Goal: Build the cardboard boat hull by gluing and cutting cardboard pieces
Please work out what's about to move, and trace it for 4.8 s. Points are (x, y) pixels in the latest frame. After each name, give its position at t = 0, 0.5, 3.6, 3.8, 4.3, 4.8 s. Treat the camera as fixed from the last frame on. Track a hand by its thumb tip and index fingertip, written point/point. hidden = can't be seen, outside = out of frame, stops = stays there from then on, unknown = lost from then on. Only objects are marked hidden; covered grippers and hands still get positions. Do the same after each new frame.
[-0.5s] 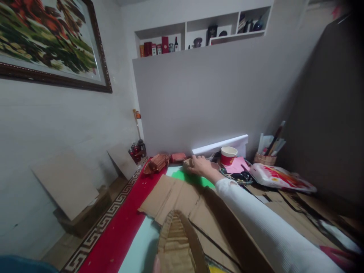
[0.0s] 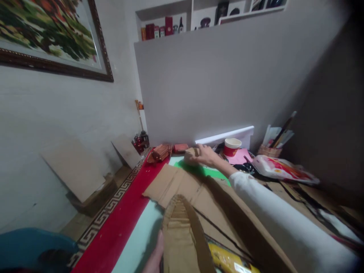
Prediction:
cardboard boat hull: (185, 246) hidden outside outside outside outside
cardboard boat cabin: (193, 155) (205, 256) outside outside outside outside
right hand: (193, 155)/(194, 149) outside/(207, 201) outside outside/(231, 233) outside outside/(218, 269)

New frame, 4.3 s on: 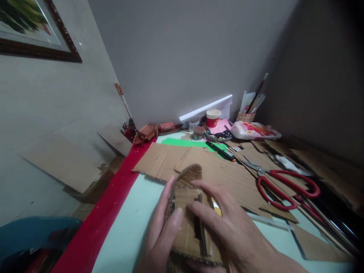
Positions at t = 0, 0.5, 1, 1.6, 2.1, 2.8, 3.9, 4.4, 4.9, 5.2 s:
cardboard boat hull: (191, 224) (192, 227) (191, 225) (191, 225) (189, 231) (180, 232) (190, 231) (192, 230) (188, 243) (186, 245)
cardboard boat cabin: (193, 226) (196, 224) (196, 224) (198, 224) (200, 220) (184, 200) (189, 208) (193, 207) (188, 217) (186, 221)
left hand: (177, 203)/(175, 180) (173, 197)/(177, 178) (171, 196)/(177, 177) (179, 198)/(178, 178) (169, 190)/(178, 178) (176, 195)/(187, 186) (172, 201)/(170, 180) (163, 196)/(174, 184) (162, 193)/(181, 182) (160, 193)/(186, 181)
right hand: (194, 254)/(188, 206) (194, 252)/(184, 199) (198, 250)/(185, 202) (200, 248)/(184, 199) (191, 255)/(178, 194) (222, 216)/(207, 164) (198, 236)/(195, 169) (199, 242)/(200, 165) (192, 252)/(192, 184) (191, 253)/(191, 186)

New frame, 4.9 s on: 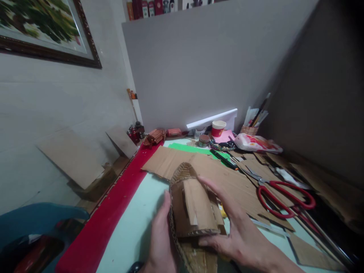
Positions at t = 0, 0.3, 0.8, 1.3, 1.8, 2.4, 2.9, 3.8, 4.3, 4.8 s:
cardboard boat hull: (192, 234) (191, 234) (189, 235) (189, 236) (188, 236) (188, 236) (188, 238) (170, 228) (182, 223) (177, 221)
cardboard boat cabin: (195, 208) (193, 211) (193, 215) (191, 211) (191, 209) (187, 221) (185, 225) (162, 215) (177, 215) (174, 220)
left hand: (172, 189)/(187, 181) (170, 188)/(193, 180) (169, 188)/(187, 179) (172, 191)/(182, 187) (172, 191)/(180, 189) (165, 192)/(177, 185) (181, 203)/(163, 181) (151, 200)/(158, 192) (152, 206)/(159, 189) (141, 210)/(153, 193)
right hand: (196, 238)/(200, 180) (196, 240)/(199, 182) (196, 238)/(198, 186) (197, 238)/(195, 186) (198, 235)/(190, 183) (198, 249)/(185, 193) (199, 256)/(180, 198) (202, 207)/(196, 192) (202, 240)/(196, 192) (209, 235)/(196, 190)

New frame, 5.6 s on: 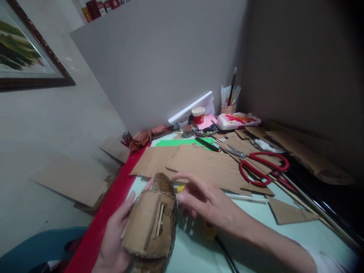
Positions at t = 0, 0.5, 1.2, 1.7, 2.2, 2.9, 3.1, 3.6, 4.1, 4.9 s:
cardboard boat hull: (155, 231) (153, 252) (164, 209) (165, 210) (157, 206) stops
cardboard boat cabin: (150, 225) (159, 233) (171, 202) (170, 207) (176, 173) (176, 181) (175, 181) (170, 187) (167, 193) (153, 205)
left hand: (143, 196)/(156, 193) (150, 184)/(171, 183) (135, 183)/(147, 180) (128, 188)/(139, 182) (142, 206)/(134, 200) (174, 195)/(176, 195) (171, 196)/(175, 197) (162, 203)/(170, 194) (152, 208)/(165, 201) (141, 219)/(154, 216)
right hand: (175, 194)/(170, 181) (175, 242)/(164, 180) (173, 205)/(173, 179) (171, 204)/(174, 183) (187, 174)/(190, 158) (177, 195)/(179, 160) (177, 196)/(174, 164) (173, 201)/(168, 171) (168, 212)/(162, 178) (160, 223)/(151, 184)

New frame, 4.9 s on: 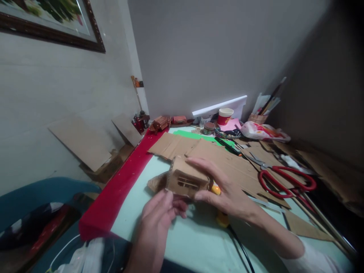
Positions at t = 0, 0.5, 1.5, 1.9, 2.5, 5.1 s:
cardboard boat hull: (165, 184) (165, 184) (172, 183) (175, 182) (175, 180) hidden
cardboard boat cabin: (188, 179) (178, 180) (180, 181) (180, 177) (183, 167) (174, 175)
left hand: (172, 188)/(181, 190) (147, 188)/(150, 183) unknown
right hand: (193, 195)/(187, 162) (183, 198)/(177, 164) (187, 200)/(177, 170) (190, 202)/(185, 160) (196, 189)/(199, 142) (197, 199)/(186, 188)

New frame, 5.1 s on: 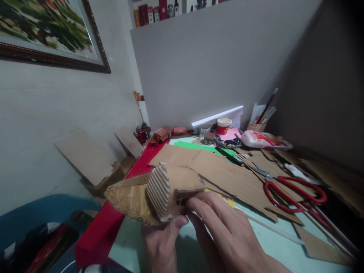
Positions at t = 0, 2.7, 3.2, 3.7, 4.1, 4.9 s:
cardboard boat hull: hidden hidden hidden (182, 212) (179, 208) (173, 233)
cardboard boat cabin: (173, 191) hidden hidden (183, 199) (182, 198) (171, 203)

